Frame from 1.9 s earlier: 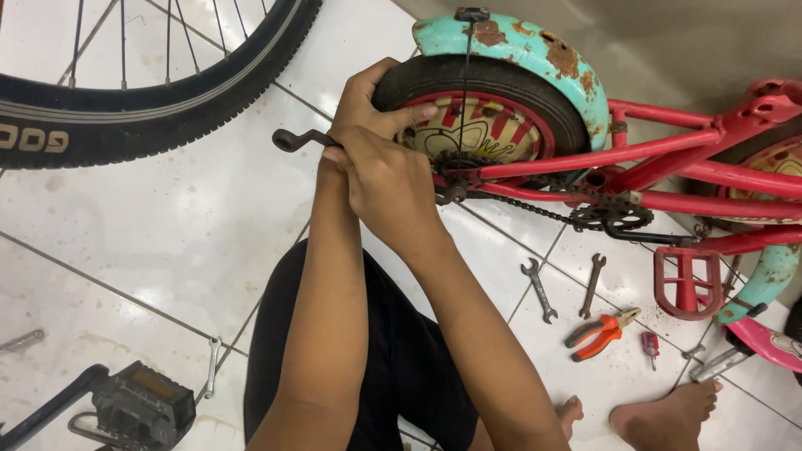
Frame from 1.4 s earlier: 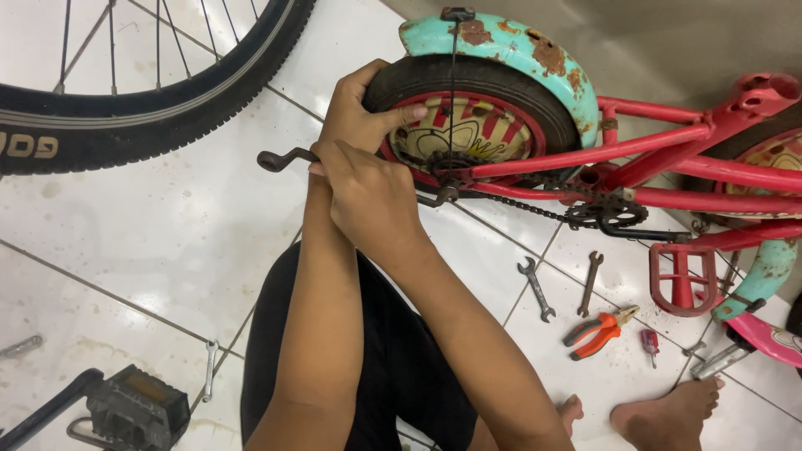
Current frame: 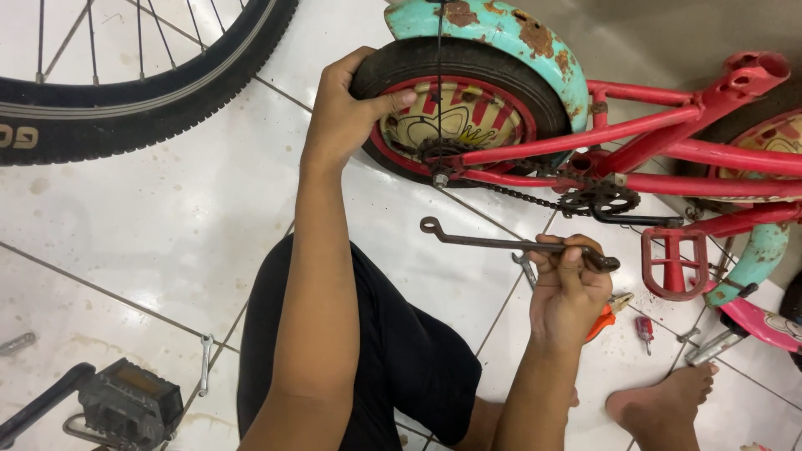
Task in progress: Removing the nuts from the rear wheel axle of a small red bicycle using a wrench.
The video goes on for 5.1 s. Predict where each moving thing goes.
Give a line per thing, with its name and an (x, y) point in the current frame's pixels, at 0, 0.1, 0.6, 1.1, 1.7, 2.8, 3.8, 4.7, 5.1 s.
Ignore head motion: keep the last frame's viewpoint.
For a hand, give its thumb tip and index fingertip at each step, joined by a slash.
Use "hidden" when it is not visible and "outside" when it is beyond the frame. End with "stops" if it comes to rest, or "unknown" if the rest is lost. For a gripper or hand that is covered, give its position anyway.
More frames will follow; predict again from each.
long rusty offset ring wrench: (519, 246) (522, 246) (518, 231) (520, 220) (527, 144) (335, 181) (523, 227) (540, 206) (512, 142)
right hand: (575, 249)/(573, 242) (578, 252)/(577, 245) (573, 246)/(574, 239) (571, 234)/(577, 226) (558, 118)/(551, 102) (322, 192)/(315, 195) (569, 236)/(565, 231) (584, 210)/(579, 202) (514, 131)/(498, 124)

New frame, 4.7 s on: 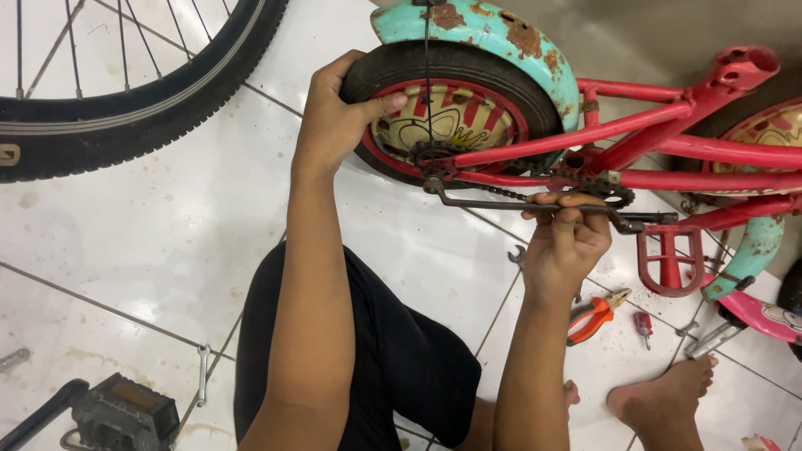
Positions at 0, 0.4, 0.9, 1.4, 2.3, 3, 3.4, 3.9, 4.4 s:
long rusty offset ring wrench: (529, 207) (493, 146) (337, 170) (337, 171) (390, 210) (531, 230) (515, 228) (514, 221) (530, 205)
right hand: (572, 210)/(567, 201) (494, 135)/(479, 128) (312, 163)/(312, 163) (310, 171)/(310, 166) (394, 195)/(380, 191) (579, 244)/(578, 236) (560, 239)/(559, 232) (559, 229)/(559, 221) (579, 211)/(576, 202)

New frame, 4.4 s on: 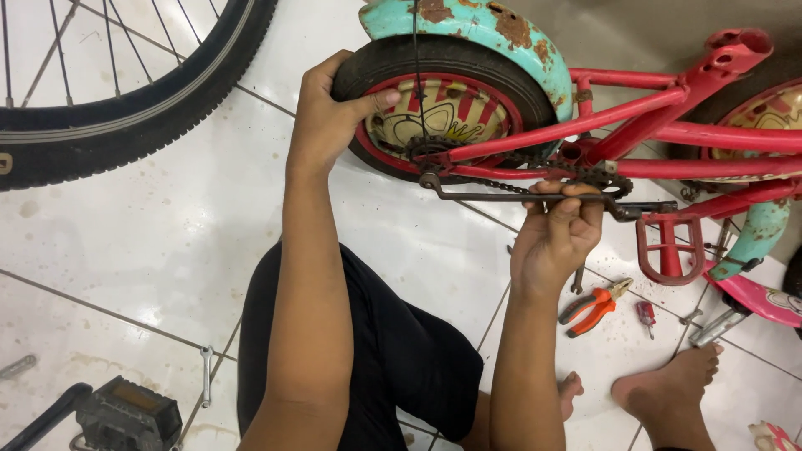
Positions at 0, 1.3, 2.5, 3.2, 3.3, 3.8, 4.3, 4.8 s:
long rusty offset ring wrench: (524, 197) (321, 170) (456, 214) (531, 229) (526, 226) (511, 218) (524, 179) (334, 161)
right hand: (573, 201)/(571, 192) (297, 168)/(304, 171) (457, 214)/(461, 205) (579, 235)/(586, 230) (574, 232)/(580, 227) (555, 232)/(567, 223) (547, 169)/(556, 153) (325, 167)/(314, 167)

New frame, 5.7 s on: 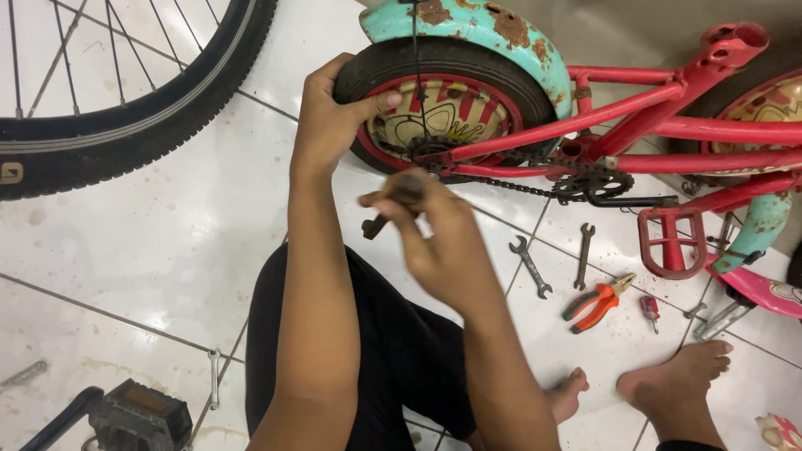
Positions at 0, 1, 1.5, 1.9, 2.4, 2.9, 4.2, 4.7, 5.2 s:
long rusty offset ring wrench: (390, 208) (509, 216) (517, 207) (531, 180) (418, 131) (325, 167) (508, 223) (511, 217) (520, 203)
right hand: (376, 207)/(382, 200) (543, 221)/(544, 217) (550, 209)/(548, 203) (550, 173)/(550, 164) (405, 139)/(402, 123) (316, 175)/(308, 164) (535, 226)/(538, 221) (537, 219)/(540, 214) (543, 201)/(545, 197)

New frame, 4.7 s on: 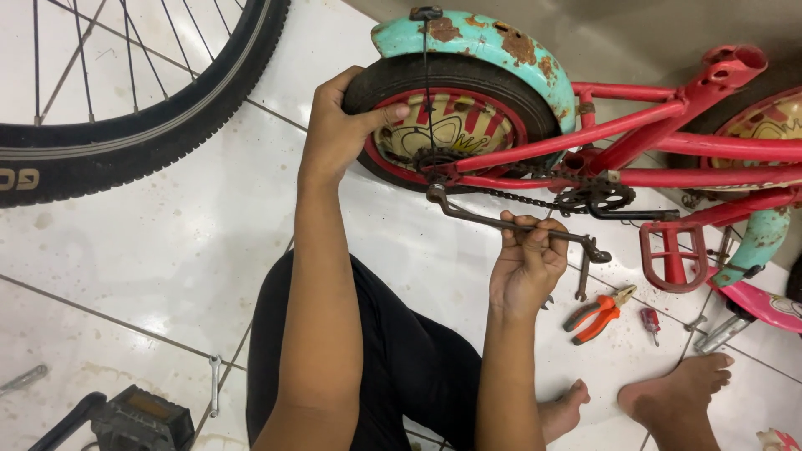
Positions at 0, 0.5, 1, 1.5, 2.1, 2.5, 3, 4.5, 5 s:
long rusty offset ring wrench: (516, 227) (525, 213) (461, 148) (325, 176) (521, 226) (522, 230) (514, 223) (337, 178) (337, 182)
right hand: (541, 230)/(545, 224) (548, 212)/(549, 208) (450, 153)/(432, 142) (320, 181)/(312, 176) (539, 226)/(538, 215) (545, 235)/(545, 227) (534, 226)/(535, 220) (339, 188)/(328, 173) (332, 190)/(330, 185)

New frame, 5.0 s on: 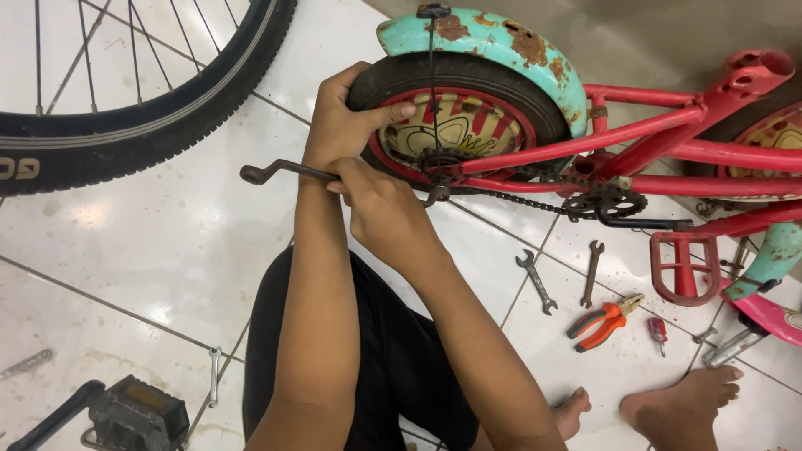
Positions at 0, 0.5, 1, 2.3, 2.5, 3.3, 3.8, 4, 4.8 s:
long rusty offset ring wrench: (343, 180) (376, 189) (540, 234) (434, 149) (341, 158) (454, 217) (536, 241) (530, 238) (523, 228)
right hand: (338, 188)/(336, 183) (383, 201)/(373, 197) (568, 240)/(573, 231) (430, 152)/(421, 136) (344, 165)/(331, 157) (444, 222)/(445, 212) (557, 246)/(564, 238) (551, 244)/(559, 237) (545, 232)/(549, 222)

